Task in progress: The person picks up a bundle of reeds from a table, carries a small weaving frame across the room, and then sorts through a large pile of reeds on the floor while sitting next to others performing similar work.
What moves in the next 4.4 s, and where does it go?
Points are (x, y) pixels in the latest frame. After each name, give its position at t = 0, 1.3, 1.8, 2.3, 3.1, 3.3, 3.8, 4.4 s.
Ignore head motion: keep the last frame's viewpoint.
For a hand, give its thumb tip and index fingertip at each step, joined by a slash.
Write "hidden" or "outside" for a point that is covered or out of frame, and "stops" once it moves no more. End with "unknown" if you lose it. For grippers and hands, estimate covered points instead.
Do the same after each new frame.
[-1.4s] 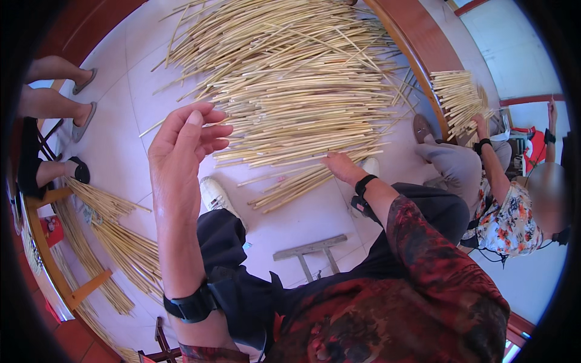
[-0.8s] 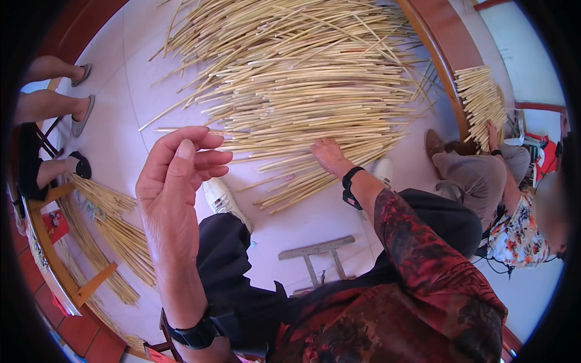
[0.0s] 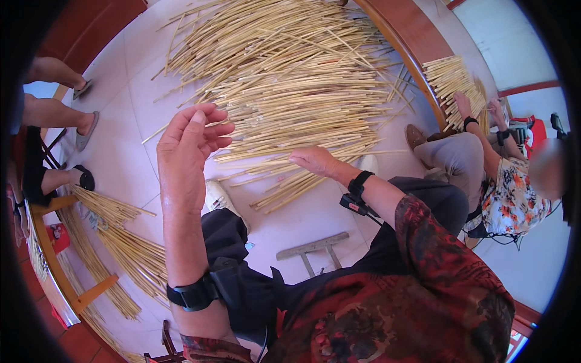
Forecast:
pale yellow reed: hidden hidden hidden hidden (271, 161) (253, 129) (239, 144) hidden
left hand: (197, 113)/(212, 107) (207, 123)/(220, 119) (211, 121)/(223, 117) (216, 122)/(227, 119) (219, 115)/(227, 112) (210, 125)/(216, 121) (233, 134)/(238, 135) (242, 133)/(244, 139)
right hand: (292, 162)/(292, 162) (315, 185)/(313, 182) (320, 158)/(312, 157) (321, 165)/(319, 164) (307, 162)/(306, 159) (289, 146)/(285, 150) (277, 159)/(270, 169) (310, 164)/(309, 162)

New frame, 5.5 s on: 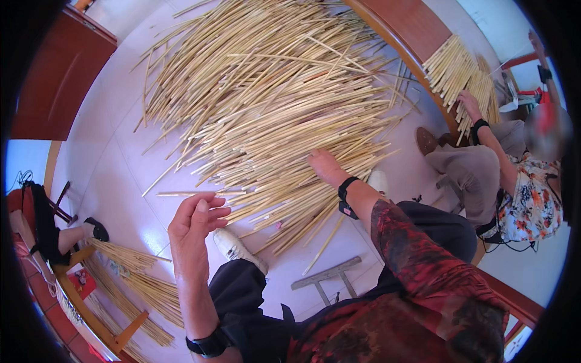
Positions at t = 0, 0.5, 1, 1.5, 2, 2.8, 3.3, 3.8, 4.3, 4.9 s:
long pale yellow reed: hidden hidden hidden hidden hidden hidden hidden hidden (368, 162) (376, 151)
right hand: (315, 164)/(313, 161) (301, 187)/(300, 184) (308, 199)/(303, 199) (310, 198)/(309, 196) (318, 188)/(313, 184) (312, 183)/(310, 181) (316, 189)/(313, 184) (359, 167)/(357, 165) (367, 165)/(365, 162) (368, 156)/(367, 155)

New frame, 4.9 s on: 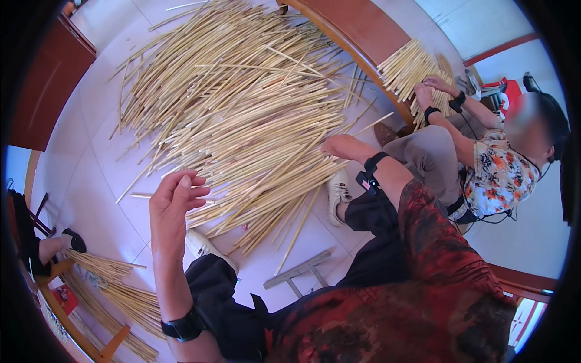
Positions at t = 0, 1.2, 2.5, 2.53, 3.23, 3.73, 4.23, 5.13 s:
long pale yellow reed: (334, 145) (162, 198) (168, 194) (168, 194) (171, 191) (160, 195) (171, 203) (164, 201)
pale yellow reed: hidden hidden hidden hidden hidden hidden (230, 162) (183, 200)
left hand: (184, 176)/(195, 172) (129, 185)/(150, 195) (148, 180)/(169, 188) (148, 180)/(169, 188) (158, 179)/(176, 187) (156, 184)/(174, 191) (161, 192)/(179, 194) (145, 189)/(160, 181)
right hand: (327, 150)/(326, 150) (283, 173)/(280, 171) (298, 179)/(298, 177) (298, 179)/(297, 176) (296, 168)/(294, 166) (299, 168)/(297, 164) (256, 168)/(254, 167) (230, 218)/(227, 222)

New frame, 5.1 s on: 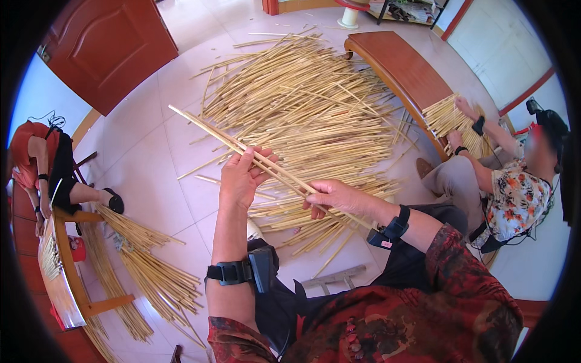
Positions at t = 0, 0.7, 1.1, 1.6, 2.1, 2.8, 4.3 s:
long pale yellow reed: (259, 164) (245, 146) (245, 156) (243, 156) (251, 158) (243, 155) (247, 162)
left hand: (248, 149)/(260, 149) (251, 138)/(259, 145) (232, 141)/(241, 146) (219, 145)/(230, 147) (227, 144)/(237, 147) (214, 145)/(225, 145) (239, 152)/(245, 156)
right hand: (309, 189)/(301, 196) (328, 179)/(325, 178) (346, 212)/(343, 213) (328, 204)/(325, 202) (330, 203)/(327, 200) (332, 201)/(331, 200) (332, 172)/(329, 169)

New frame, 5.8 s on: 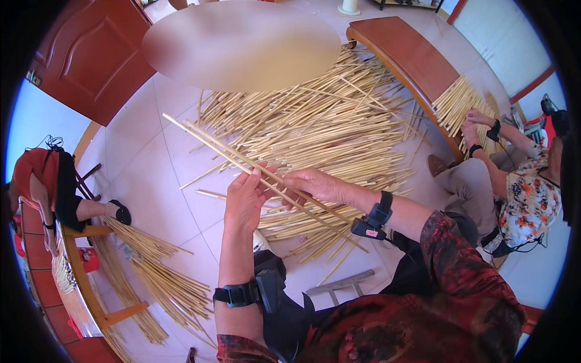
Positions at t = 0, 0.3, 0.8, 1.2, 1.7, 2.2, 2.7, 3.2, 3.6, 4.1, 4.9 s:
long pale yellow reed: (261, 181) (256, 186) (254, 175) (236, 180) (246, 186) (249, 184) (250, 188) (239, 192) (239, 192) (236, 192) (262, 184)
left hand: (255, 169)/(265, 166) (250, 173)/(259, 171) (246, 163)/(254, 161) (227, 167)/(236, 168) (241, 173)/(248, 174) (247, 174)/(255, 176) (246, 176)/(255, 178) (237, 182)/(247, 184) (239, 183)/(248, 184) (239, 185)/(249, 185) (259, 169)/(271, 165)
right hand: (286, 181)/(279, 192) (288, 192)/(283, 203) (312, 193)/(309, 200) (343, 202)/(344, 200) (342, 180)/(340, 179) (344, 175)/(341, 171) (336, 186)/(337, 185) (328, 176)/(326, 176) (331, 182)/(329, 180) (332, 180)/(331, 180) (287, 187)/(283, 188)

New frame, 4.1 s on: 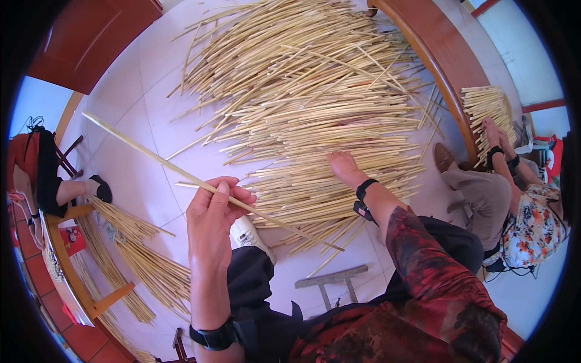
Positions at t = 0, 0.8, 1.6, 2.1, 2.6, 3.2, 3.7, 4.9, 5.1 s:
long pale yellow reed: (218, 192) (253, 185) (223, 225) (213, 201) (199, 202) (214, 194) hidden (207, 198) (206, 202)
long pale yellow reed: hidden (264, 169) (226, 216) (216, 200) (202, 199) (217, 192) hidden (209, 196) (208, 199)
left hand: (222, 183)/(235, 182) (250, 167)/(266, 160) (165, 195)/(182, 181) (210, 179)/(225, 182) (195, 182)/(210, 182) (214, 175)/(229, 174) unknown
right hand: (333, 162)/(332, 162) (287, 192)/(280, 190) (318, 264)/(303, 260) (308, 219)/(300, 218) (339, 178)/(335, 171) (338, 194)/(336, 185) (337, 179)/(335, 178) (335, 171)/(334, 168) (334, 167)/(332, 165)

